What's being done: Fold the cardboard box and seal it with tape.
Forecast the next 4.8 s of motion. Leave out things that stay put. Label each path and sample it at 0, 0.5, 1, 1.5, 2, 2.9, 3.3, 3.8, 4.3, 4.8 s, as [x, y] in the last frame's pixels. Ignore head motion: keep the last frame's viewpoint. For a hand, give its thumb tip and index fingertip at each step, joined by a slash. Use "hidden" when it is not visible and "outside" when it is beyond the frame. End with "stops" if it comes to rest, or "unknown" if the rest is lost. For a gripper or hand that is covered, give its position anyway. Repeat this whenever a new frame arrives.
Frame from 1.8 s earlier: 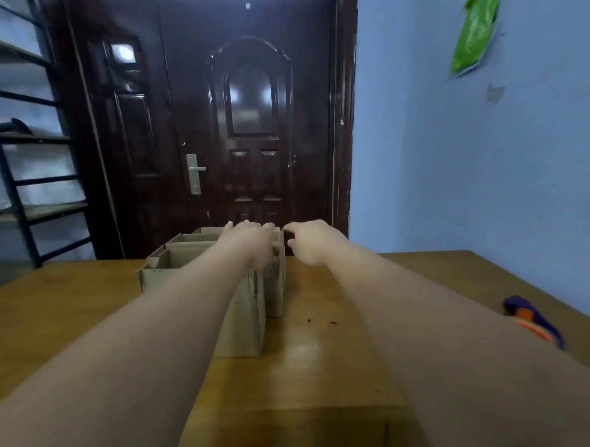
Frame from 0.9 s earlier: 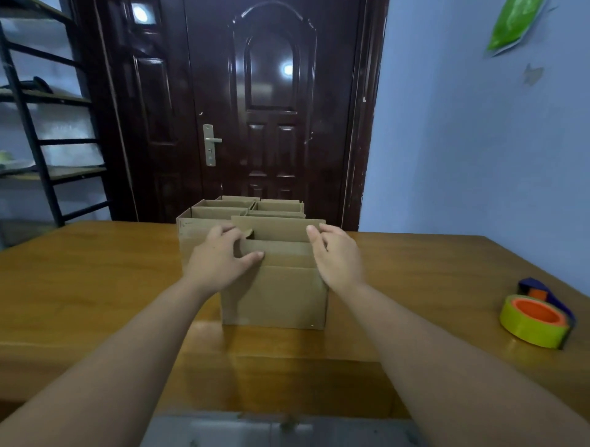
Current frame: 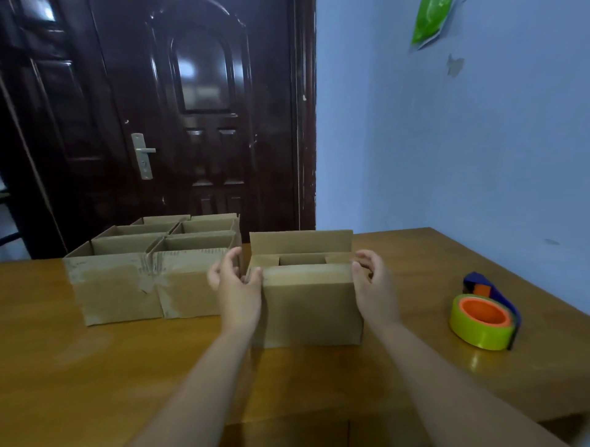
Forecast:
small brown cardboard box: [305, 295] [306, 294] [315, 293] [337, 295] [337, 296] [330, 303] stops
blue and orange tape dispenser with yellow tape roll: [485, 314] [485, 314] [485, 314] [480, 315] [444, 272] [344, 223] [336, 228] [328, 228] [318, 227] [300, 235]
left hand: [257, 264]/[239, 245] [255, 268]/[251, 240] [320, 270]/[302, 256] [363, 280]/[327, 270] [362, 282]/[328, 265] [315, 241]/[312, 239] [299, 229]/[296, 237] [292, 234]/[295, 239] [276, 233]/[287, 242] [252, 251]/[263, 255]
right hand: [353, 260]/[352, 251] [356, 266]/[346, 228] [357, 259]/[349, 257] [479, 308]/[505, 284] [448, 281]/[443, 280] [346, 217]/[350, 199] [346, 231]/[336, 205] [340, 228]/[327, 202] [325, 228]/[318, 200] [298, 239]/[294, 204]

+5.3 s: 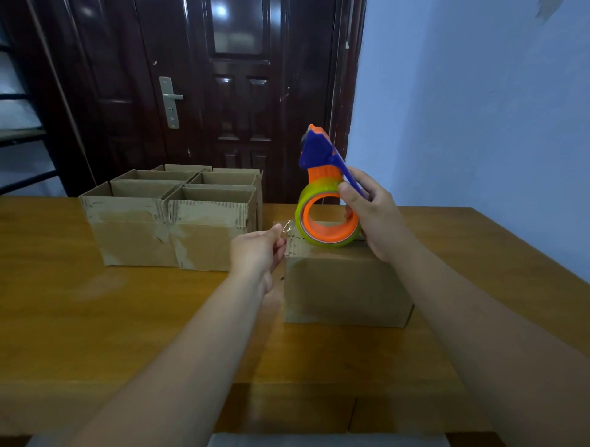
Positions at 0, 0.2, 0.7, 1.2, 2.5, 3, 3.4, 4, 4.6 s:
small brown cardboard box: [346, 278] [346, 278] [346, 278] [346, 278] [351, 276] [354, 275] [359, 276] [365, 278] [362, 286]
blue and orange tape dispenser with yellow tape roll: [326, 194] [329, 196] [325, 198] [325, 197] [327, 196] [352, 202] [375, 209] [402, 213] [415, 202]
left hand: [280, 228]/[283, 235] [279, 233]/[282, 239] [282, 240]/[286, 246] [281, 256]/[280, 257] [311, 237]/[311, 224] [315, 238]/[308, 210] [317, 239]/[311, 212] [323, 241]/[319, 215] [349, 245]/[317, 216]
right hand: [336, 181]/[338, 166] [336, 186]/[336, 166] [331, 188]/[332, 161] [331, 185]/[337, 161] [323, 189]/[326, 162] [348, 199]/[343, 166] [365, 204]/[359, 174] [392, 211]/[384, 181] [427, 200]/[424, 187]

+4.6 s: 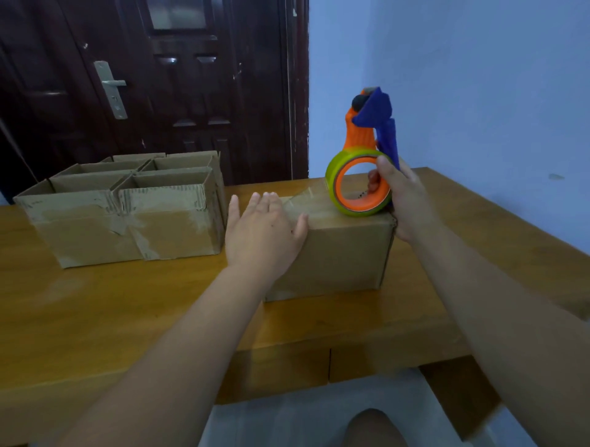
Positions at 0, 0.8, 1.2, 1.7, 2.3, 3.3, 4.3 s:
small brown cardboard box: [324, 249] [314, 255] [312, 255] [312, 255] [312, 255] [291, 245] [288, 246]
blue and orange tape dispenser with yellow tape roll: [363, 161] [342, 170] [371, 176] [386, 184] [400, 211] [379, 211] [420, 237]
left hand: [305, 209]/[273, 187] [326, 222]/[275, 190] [324, 223]/[274, 194] [325, 222]/[275, 193] [324, 223]/[275, 194] [328, 208]/[295, 189] [312, 210]/[289, 188]
right hand: [373, 157]/[370, 146] [339, 165]/[333, 138] [368, 167]/[357, 140] [380, 178]/[369, 150] [401, 212]/[388, 186] [367, 198]/[367, 180] [411, 238]/[414, 183]

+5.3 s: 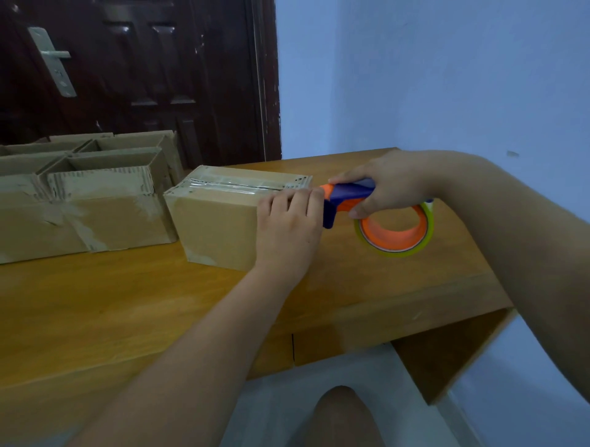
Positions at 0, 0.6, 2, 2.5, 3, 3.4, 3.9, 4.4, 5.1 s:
blue and orange tape dispenser with yellow tape roll: [383, 214] [373, 249] [351, 229] [319, 203] [292, 155] [274, 140] [280, 139] [256, 151] [291, 171]
left hand: [314, 223]/[309, 198] [310, 254]/[304, 217] [268, 209]/[264, 194] [230, 153]/[241, 160] [265, 127]/[256, 114] [228, 124]/[234, 129] [208, 151]/[219, 139] [200, 173]/[205, 165] [180, 185]/[187, 189]
right hand: [342, 210]/[324, 176] [339, 244]/[354, 242] [354, 202]/[328, 215] [318, 169]/[304, 187] [280, 124]/[296, 88] [251, 135]/[291, 89] [256, 150]/[274, 88] [242, 183]/[241, 105] [276, 182]/[288, 126]

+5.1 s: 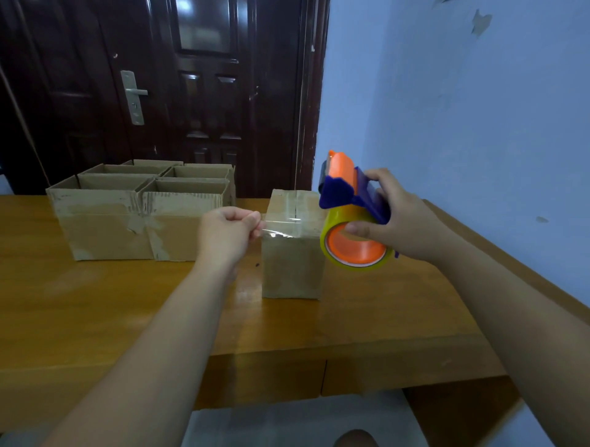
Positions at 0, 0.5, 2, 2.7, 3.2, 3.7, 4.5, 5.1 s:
blue and orange tape dispenser with yellow tape roll: [353, 216] [354, 229] [348, 232] [345, 239] [342, 242] [339, 240] [377, 259] [371, 267]
left hand: [256, 215]/[262, 219] [253, 208]/[256, 217] [253, 227]/[257, 232] [252, 257]/[244, 221] [284, 250]/[261, 196] [269, 260]/[277, 243] [282, 231]/[284, 224] [286, 232]/[290, 219]
right hand: [342, 223]/[353, 181] [340, 235]/[345, 192] [341, 230]/[335, 194] [336, 230]/[330, 200] [326, 230]/[324, 204] [327, 233]/[329, 200] [365, 259]/[370, 215] [345, 265]/[339, 228]

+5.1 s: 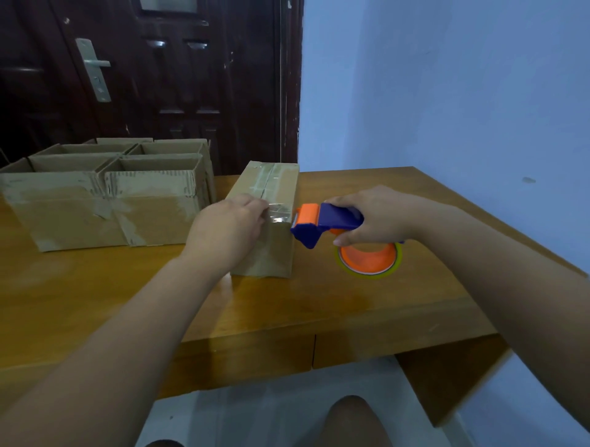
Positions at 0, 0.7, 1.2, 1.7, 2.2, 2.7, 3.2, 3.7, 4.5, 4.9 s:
blue and orange tape dispenser with yellow tape roll: [355, 238] [359, 225] [371, 262] [365, 265] [363, 246] [353, 253] stops
left hand: [264, 207]/[268, 192] [288, 239]/[290, 213] [315, 237]/[306, 198] [308, 212]/[301, 204] [289, 213]/[297, 175] [282, 211]/[294, 178] [275, 206]/[291, 165] [201, 207]/[210, 189] [229, 226]/[230, 213] [237, 228]/[237, 204]
right hand: [329, 238]/[321, 199] [315, 211]/[317, 206] [338, 233]/[354, 256] [347, 229]/[332, 256] [368, 212]/[364, 239] [354, 219]/[369, 239] [311, 215]/[296, 194] [300, 214]/[281, 197] [301, 212]/[281, 196] [290, 216]/[279, 198]

